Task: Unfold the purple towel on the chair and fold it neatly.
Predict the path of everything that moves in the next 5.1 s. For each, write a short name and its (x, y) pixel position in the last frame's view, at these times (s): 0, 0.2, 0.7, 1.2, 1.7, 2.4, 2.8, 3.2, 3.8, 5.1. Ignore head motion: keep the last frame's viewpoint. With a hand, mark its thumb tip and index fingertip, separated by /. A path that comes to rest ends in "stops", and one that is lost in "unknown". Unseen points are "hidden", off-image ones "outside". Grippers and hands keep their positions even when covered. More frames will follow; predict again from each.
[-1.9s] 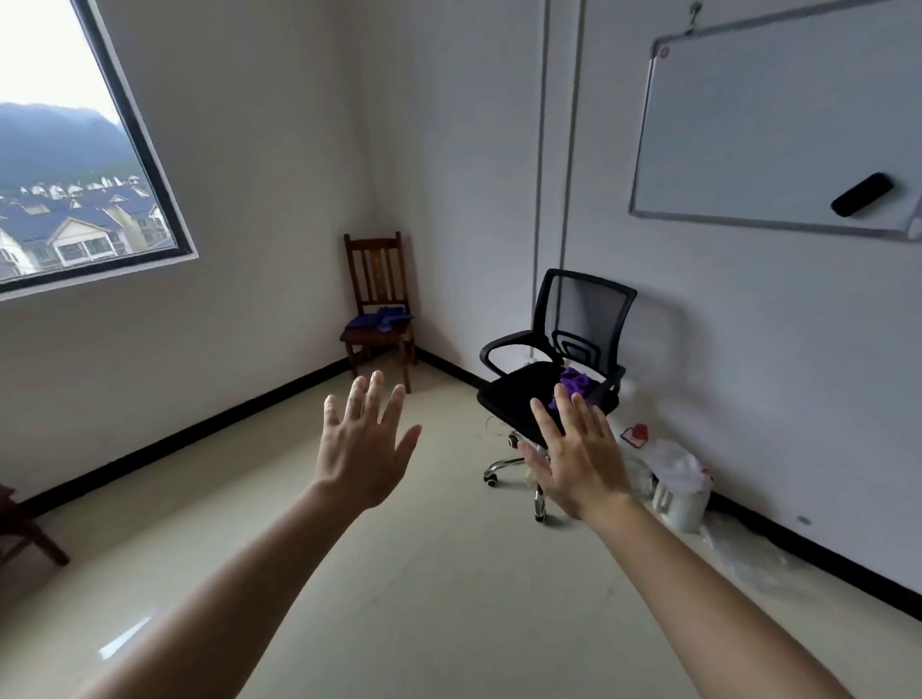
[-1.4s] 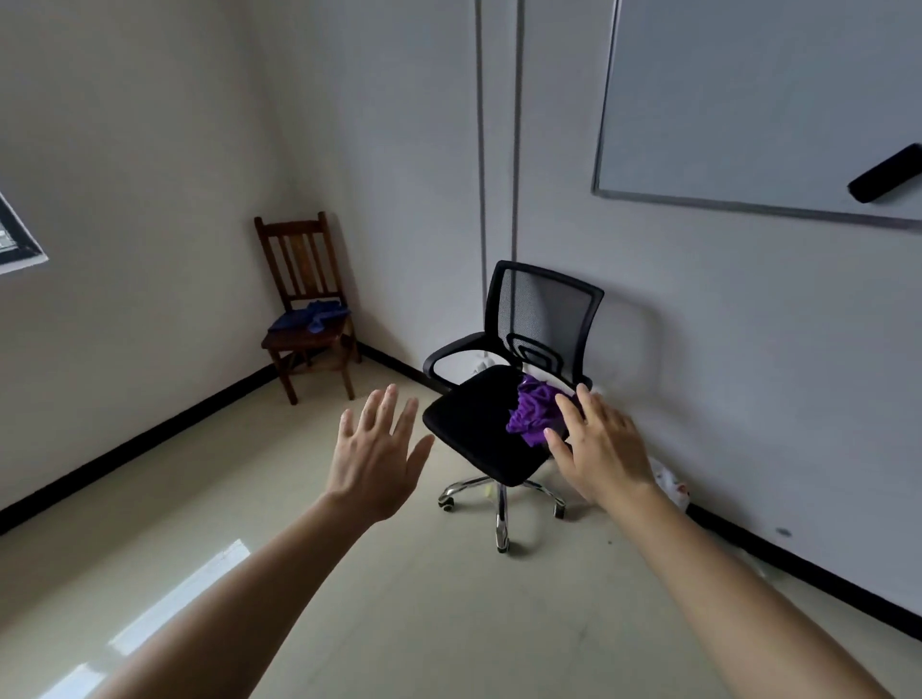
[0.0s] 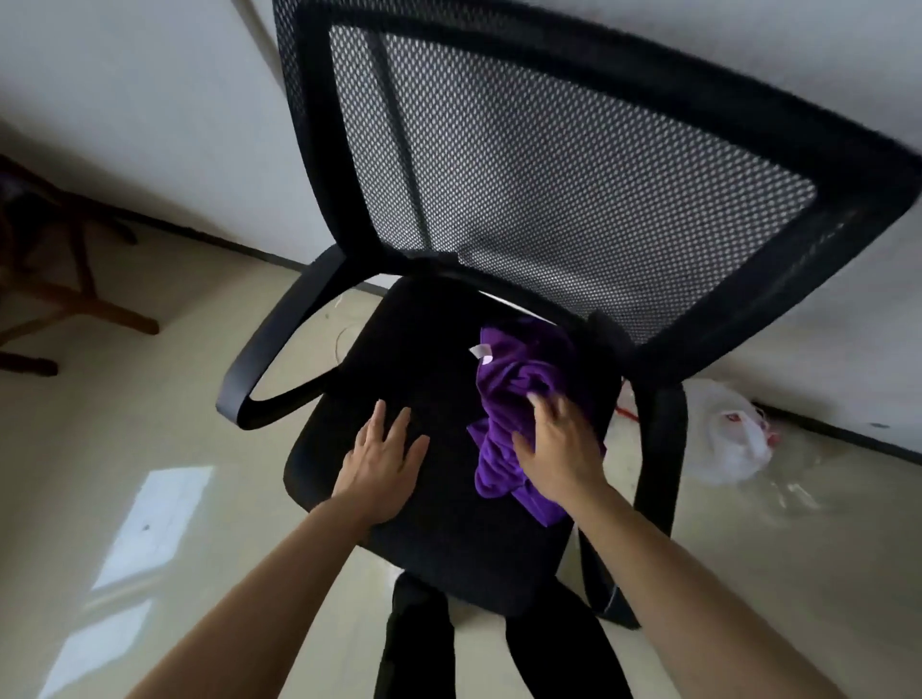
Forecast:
purple towel: (514, 404) (532, 393) (489, 414) (464, 439) (441, 471) outside hidden hidden hidden (391, 677)
left hand: (426, 436)/(407, 403) (399, 438)/(384, 414) (405, 387)/(381, 383) (377, 448)/(368, 451) (252, 459)/(250, 452) unknown
right hand: (515, 434)/(532, 395) (513, 435)/(506, 396) (439, 468)/(446, 453) (497, 386)/(492, 362) (509, 362)/(507, 343) unknown

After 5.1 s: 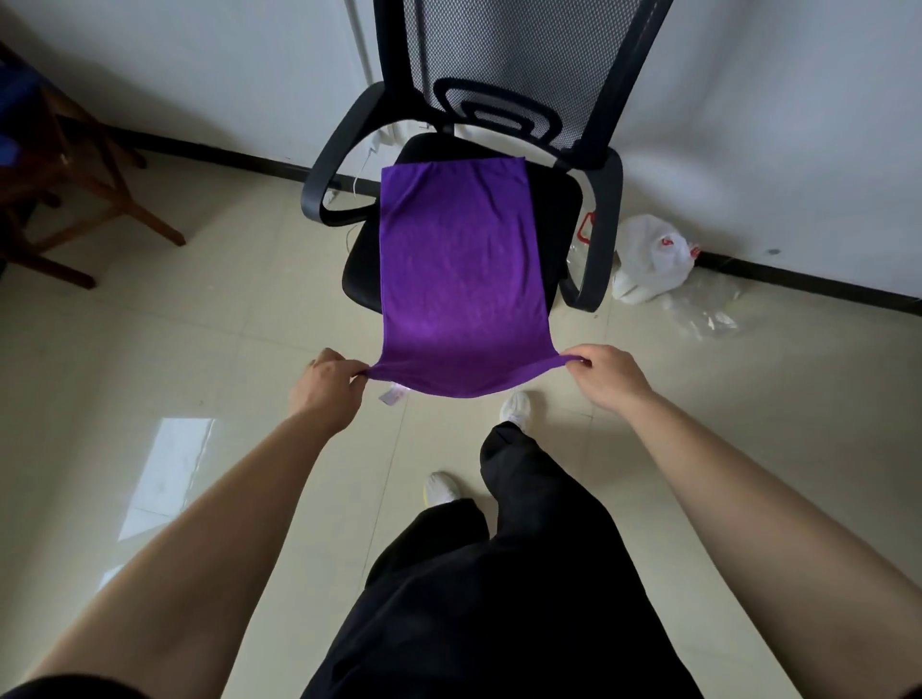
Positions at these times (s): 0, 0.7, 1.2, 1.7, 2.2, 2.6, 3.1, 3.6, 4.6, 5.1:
purple towel: (461, 281) (460, 215) (460, 226) (459, 227) (461, 229) (460, 230) (443, 295) (445, 272) (449, 258) (457, 256)
left hand: (361, 373)/(368, 369) (367, 189)/(374, 184) (404, 191)/(388, 164) (430, 234)/(413, 198) (396, 327)/(421, 287) (400, 315)/(403, 287) (374, 383)/(382, 351) (371, 272)/(371, 268) (450, 271)/(436, 230) (454, 300)/(451, 229)
right hand: (575, 359)/(560, 355) (545, 175)/(537, 168) (517, 189)/(527, 161) (500, 222)/(507, 183) (529, 319)/(511, 278) (534, 304)/(527, 283) (523, 378)/(512, 350) (517, 267)/(515, 257) (501, 237)/(516, 260) (508, 252)/(512, 255)

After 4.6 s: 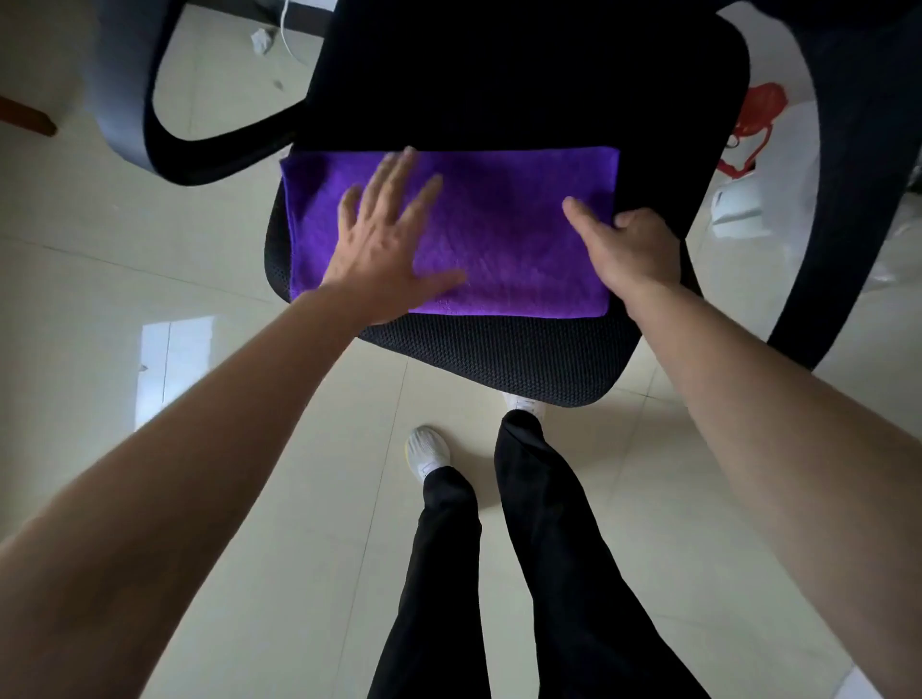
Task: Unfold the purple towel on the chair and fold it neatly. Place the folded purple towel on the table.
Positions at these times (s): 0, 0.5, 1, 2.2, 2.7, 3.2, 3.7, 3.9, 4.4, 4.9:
purple towel: (461, 233) (476, 232) (461, 230) (384, 240) (409, 268) (519, 452) hidden hidden hidden hidden
left hand: (462, 272)/(433, 176) (469, 321)/(465, 165) (397, 217)/(355, 174) (347, 267)/(325, 244) (363, 290)/(381, 254) (348, 407)/(418, 295) unknown
right hand: (571, 197)/(593, 241) (582, 232)/(587, 230) (537, 186)/(546, 158) (422, 248)/(431, 215) (474, 298)/(456, 220) (652, 511)/(674, 294) unknown

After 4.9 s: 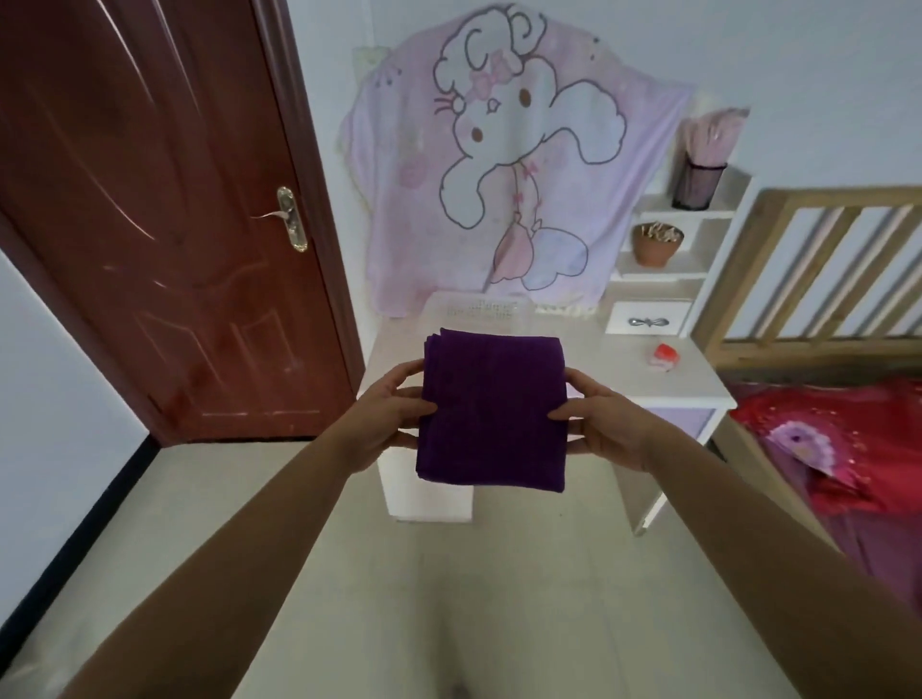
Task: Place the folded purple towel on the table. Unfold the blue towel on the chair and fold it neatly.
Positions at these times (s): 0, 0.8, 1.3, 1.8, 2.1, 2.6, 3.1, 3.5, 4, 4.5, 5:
purple towel: (493, 411) (483, 274) (475, 312) (475, 317) (475, 325) (467, 296) hidden hidden hidden hidden hidden
left hand: (433, 412)/(437, 366) (452, 285)/(456, 272) (455, 314)/(455, 309) (459, 328)/(461, 305) (451, 347)/(463, 317) (421, 255)/(408, 240) (157, 273)/(72, 237) unknown
right hand: (553, 421)/(534, 375) (510, 295)/(505, 282) (500, 324)/(499, 318) (489, 334)/(503, 312) (488, 352)/(494, 319) (448, 271)/(448, 249) (209, 253)/(181, 212) outside unknown

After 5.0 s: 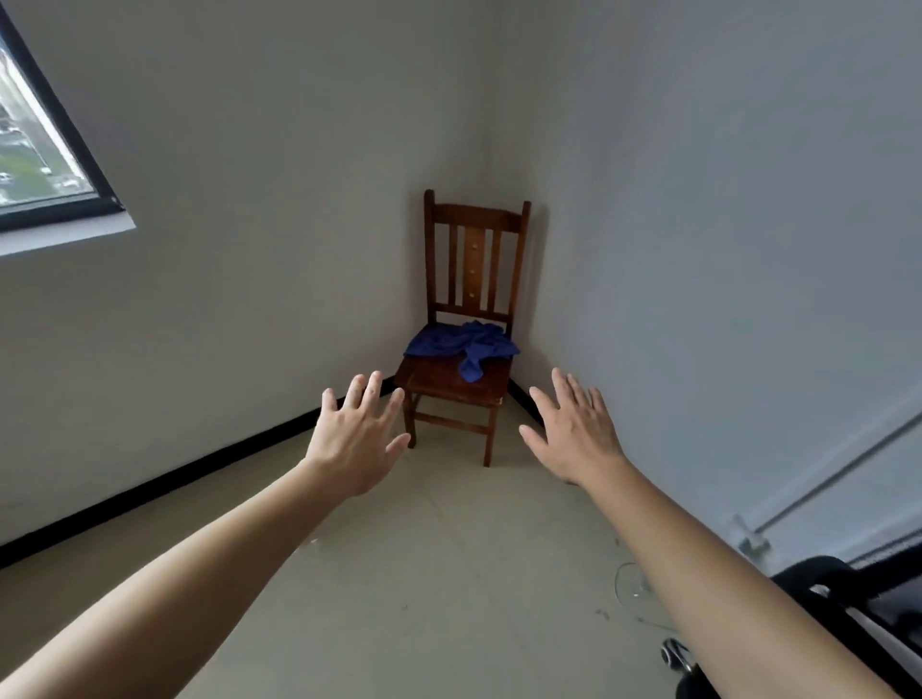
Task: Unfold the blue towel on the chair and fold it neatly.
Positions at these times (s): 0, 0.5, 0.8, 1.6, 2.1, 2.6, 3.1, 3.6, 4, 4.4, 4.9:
blue towel: (464, 344) (464, 344) (464, 344) (464, 344) (460, 363) (461, 361) (457, 355) (461, 368) (463, 369) (461, 339) (474, 259)
left hand: (408, 431)/(396, 383) (435, 281)/(423, 288) (426, 250)/(421, 262) (442, 346)/(446, 338) (421, 361)/(421, 354) (431, 352)/(428, 352) (405, 365)/(412, 357) (412, 368)/(413, 366) (411, 369)/(412, 368) (416, 338)/(417, 336) (426, 218)/(428, 220)
right hand: (524, 419)/(536, 379) (500, 284)/(514, 291) (488, 264)/(493, 278) (464, 349)/(478, 348) (467, 380)/(476, 383) (468, 369)/(479, 365) (439, 358)/(439, 342) (482, 367)/(484, 364) (445, 373)/(448, 376) (473, 313)/(473, 313) (519, 205)/(519, 205)

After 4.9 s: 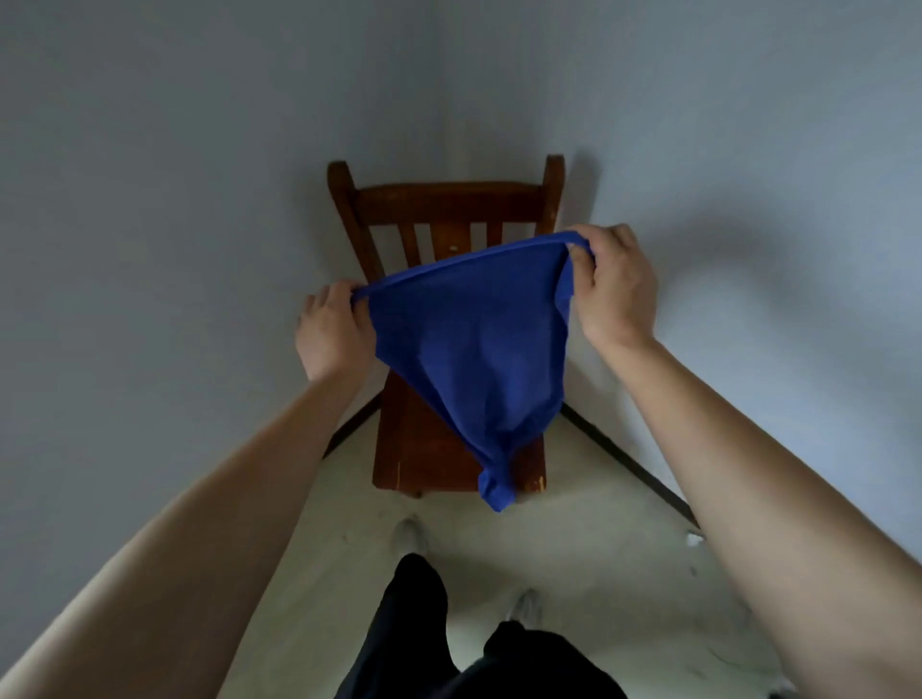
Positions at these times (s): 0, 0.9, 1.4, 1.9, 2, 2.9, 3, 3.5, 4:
blue towel: (478, 339) (374, 357) (427, 383) (429, 318) (423, 346) (435, 472) (441, 455) (452, 413) (457, 424)
left hand: (355, 296)/(359, 290) outside/(49, 297) (216, 192)/(245, 200) (212, 239)/(238, 261) (217, 305)/(246, 325) (348, 539)/(353, 548) (349, 511)/(354, 516) (375, 379)/(377, 379) (394, 360)/(391, 363)
right hand: (582, 243)/(574, 231) (624, 239)/(622, 258) (597, 180)/(592, 209) (633, 244)/(620, 272) (624, 314)/(614, 345) (521, 545)/(520, 547) (518, 512)/(520, 515) (507, 374)/(512, 374) (507, 357)/(516, 361)

